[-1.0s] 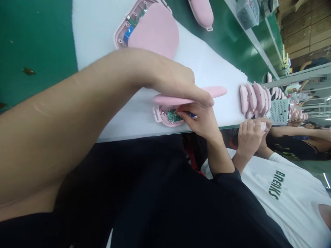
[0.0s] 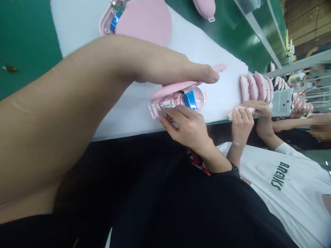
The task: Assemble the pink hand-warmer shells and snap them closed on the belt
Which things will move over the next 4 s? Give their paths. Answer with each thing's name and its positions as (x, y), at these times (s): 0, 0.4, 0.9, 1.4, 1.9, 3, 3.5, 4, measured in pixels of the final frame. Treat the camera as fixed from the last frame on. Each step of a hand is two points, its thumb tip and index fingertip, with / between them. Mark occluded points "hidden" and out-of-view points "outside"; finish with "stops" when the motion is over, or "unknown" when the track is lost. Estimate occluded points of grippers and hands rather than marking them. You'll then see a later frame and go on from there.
pink hand-warmer shell: (180, 98) (180, 98) (178, 98) (179, 101) (177, 102) hidden (249, 111) (249, 111)
left hand: (224, 79)/(192, 87) (225, 68)/(194, 81) (222, 67)/(190, 81) (221, 75)/(185, 88) (217, 76)/(182, 86) unknown
right hand: (163, 120)/(163, 117) (172, 112)/(167, 112) (163, 110)/(163, 116) (183, 108)/(175, 111) (184, 109)/(174, 115) (187, 132)/(181, 130) (225, 127)/(224, 125) unknown

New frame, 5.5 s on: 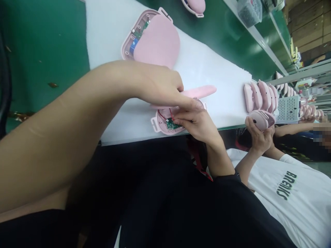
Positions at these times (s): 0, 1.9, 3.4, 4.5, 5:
pink hand-warmer shell: (177, 112) (179, 110) (181, 117) hidden (262, 120)
pink hand-warmer shell: (195, 6) (195, 6) (195, 6) (195, 6) (187, 79)
left hand: (195, 108)/(168, 105) (210, 89)/(170, 100) (211, 101)/(173, 109) unknown
right hand: (174, 119)/(169, 123) (160, 136)/(163, 125) (181, 120)/(173, 122) unknown

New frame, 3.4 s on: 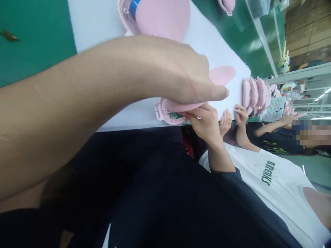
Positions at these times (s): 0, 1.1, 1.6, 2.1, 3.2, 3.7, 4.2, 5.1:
pink hand-warmer shell: (186, 107) hidden (263, 116) stops
pink hand-warmer shell: (228, 6) (228, 6) (208, 52) (186, 104) (172, 105) stops

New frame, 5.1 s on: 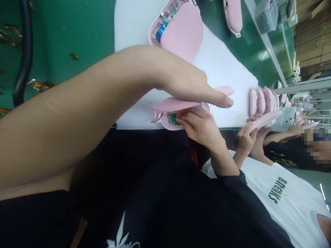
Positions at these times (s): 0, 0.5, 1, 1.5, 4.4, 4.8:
pink hand-warmer shell: (184, 110) (186, 110) (185, 113) (184, 112) (255, 124) (255, 124)
pink hand-warmer shell: (234, 15) (234, 15) (234, 15) (234, 15) (182, 101) (183, 104)
left hand: (226, 103)/(189, 105) (238, 94)/(187, 104) (232, 115)/(192, 110) (230, 113)/(190, 107) unknown
right hand: (179, 118)/(177, 121) (164, 128)/(153, 123) (185, 122)/(183, 123) (187, 120)/(182, 124) (172, 111)/(170, 113) (173, 119)/(175, 113)

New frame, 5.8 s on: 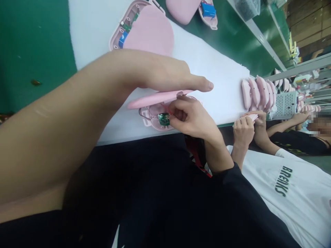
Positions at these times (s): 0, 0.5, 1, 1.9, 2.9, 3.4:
pink hand-warmer shell: (167, 109) (166, 109) (167, 109) (173, 112) (171, 116) (172, 114)
left hand: (214, 86)/(179, 98) (210, 88)/(182, 93) (207, 91)/(181, 94) (220, 92)/(185, 102) (219, 92)/(191, 99) unknown
right hand: (173, 118)/(172, 119) (170, 112)/(169, 119) (171, 117)/(168, 119) (174, 113)/(168, 116) (169, 125)/(167, 125) (174, 120)/(171, 122)

